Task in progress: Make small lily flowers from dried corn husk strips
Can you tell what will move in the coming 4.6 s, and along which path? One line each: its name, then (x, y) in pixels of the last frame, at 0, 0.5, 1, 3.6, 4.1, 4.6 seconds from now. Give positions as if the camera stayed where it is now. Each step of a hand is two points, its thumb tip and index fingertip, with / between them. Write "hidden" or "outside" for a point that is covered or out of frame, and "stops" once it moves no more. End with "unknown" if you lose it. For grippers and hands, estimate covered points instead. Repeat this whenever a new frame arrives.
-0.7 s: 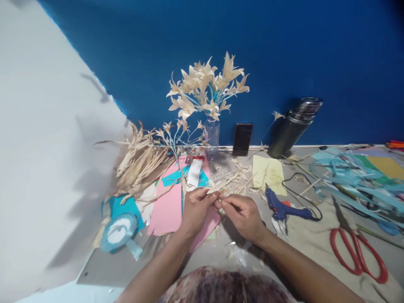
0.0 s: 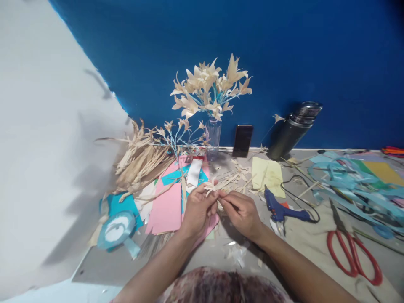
small corn husk lily flower on a thin stem: (211, 189) (214, 191) (218, 189) (245, 182) (247, 162) (297, 121)
left hand: (222, 191)/(220, 187) (225, 193)/(221, 199) (227, 196)/(221, 197) unknown
right hand: (222, 201)/(216, 205) (223, 200)/(218, 209) (224, 198)/(220, 207) (230, 186)/(233, 195) (242, 175)/(240, 177) (270, 145)/(269, 147)

